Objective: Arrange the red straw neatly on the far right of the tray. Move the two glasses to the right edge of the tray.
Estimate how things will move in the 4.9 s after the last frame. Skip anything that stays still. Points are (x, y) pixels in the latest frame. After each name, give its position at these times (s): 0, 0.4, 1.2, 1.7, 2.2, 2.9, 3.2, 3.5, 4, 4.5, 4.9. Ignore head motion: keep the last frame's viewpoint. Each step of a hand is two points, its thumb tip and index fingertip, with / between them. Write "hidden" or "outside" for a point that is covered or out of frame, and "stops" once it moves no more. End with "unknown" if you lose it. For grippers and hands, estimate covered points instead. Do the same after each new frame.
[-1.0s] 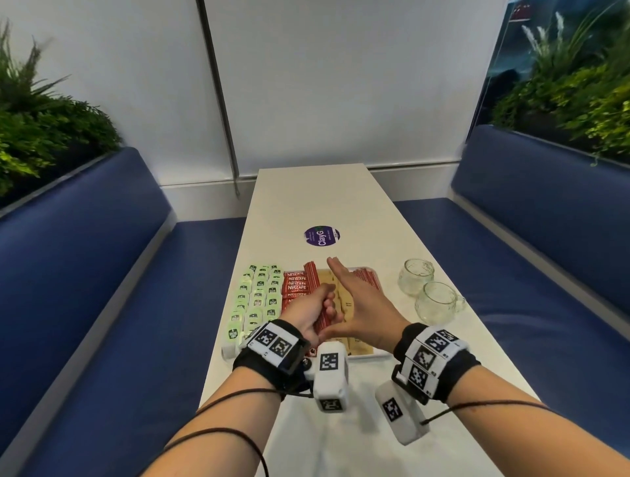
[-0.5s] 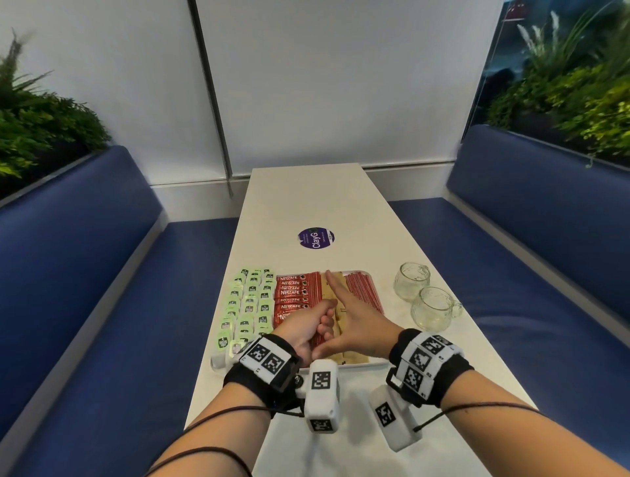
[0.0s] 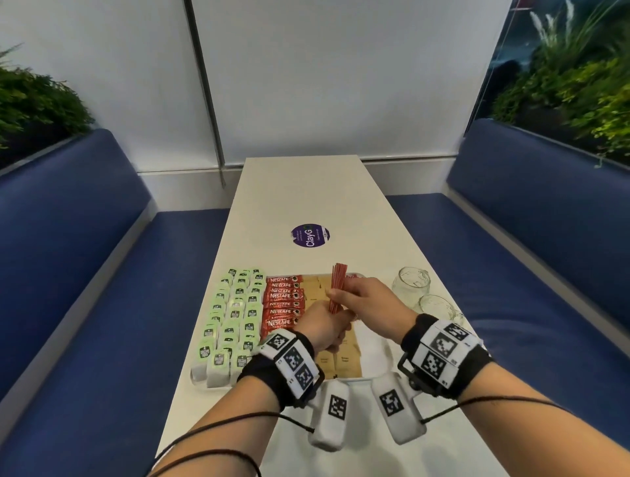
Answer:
bunch of red straws: (337, 290) (379, 319) (373, 346) (375, 347) (372, 346) (370, 344) (369, 337) stops
tray of sachets and tea bags: (288, 328) (288, 328) (288, 328) (288, 328) (288, 328) (288, 328) (293, 323) (291, 325) (291, 313) stops
clear glass mug: (436, 311) (436, 311) (436, 311) (436, 311) (436, 311) (436, 311) (436, 311) (436, 311) (436, 311) (427, 325) (419, 361)
left hand: (353, 311)/(348, 325) (391, 337)/(369, 326) (382, 358)/(360, 307) (382, 355)/(361, 308) (380, 365)/(360, 307) (370, 372)/(349, 295) (303, 368)/(258, 293) (265, 400)/(219, 319) (264, 376)/(226, 305) (365, 372)/(341, 309) (442, 394)/(399, 333)
right hand: (329, 291)/(341, 312) (372, 303)/(382, 318) (369, 327)/(375, 308) (374, 339)/(369, 312) (374, 351)/(366, 314) (369, 373)/(377, 303) (346, 389)/(378, 308) (339, 386)/(380, 307) (342, 370)/(370, 290) (423, 327)/(435, 295) (418, 334)/(438, 342)

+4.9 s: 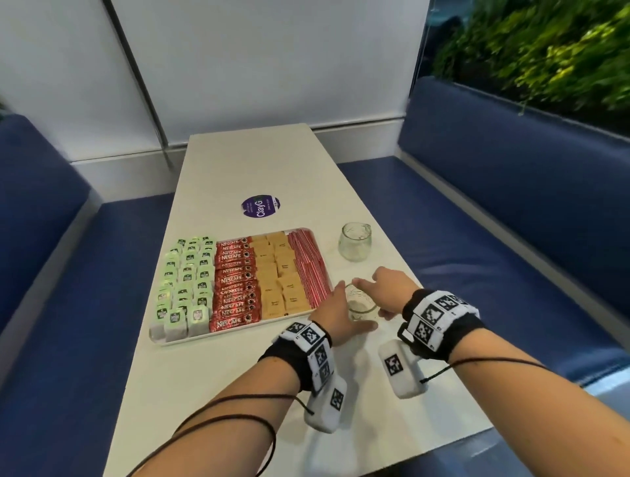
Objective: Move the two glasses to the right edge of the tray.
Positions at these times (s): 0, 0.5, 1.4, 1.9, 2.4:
clear glass mug: (360, 303) (326, 266) (290, 248) (333, 243) (355, 262)
clear glass mug: (355, 241) (356, 240) (334, 224) (336, 216) (336, 216)
left hand: (377, 325)/(341, 281) (339, 270)/(318, 247) (307, 237)/(277, 228) (341, 248)/(316, 223) (365, 270)/(341, 250)
right hand: (355, 278)/(375, 284) (364, 254)/(368, 219) (329, 218)/(344, 207) (340, 223)/(333, 236) (361, 241)/(358, 254)

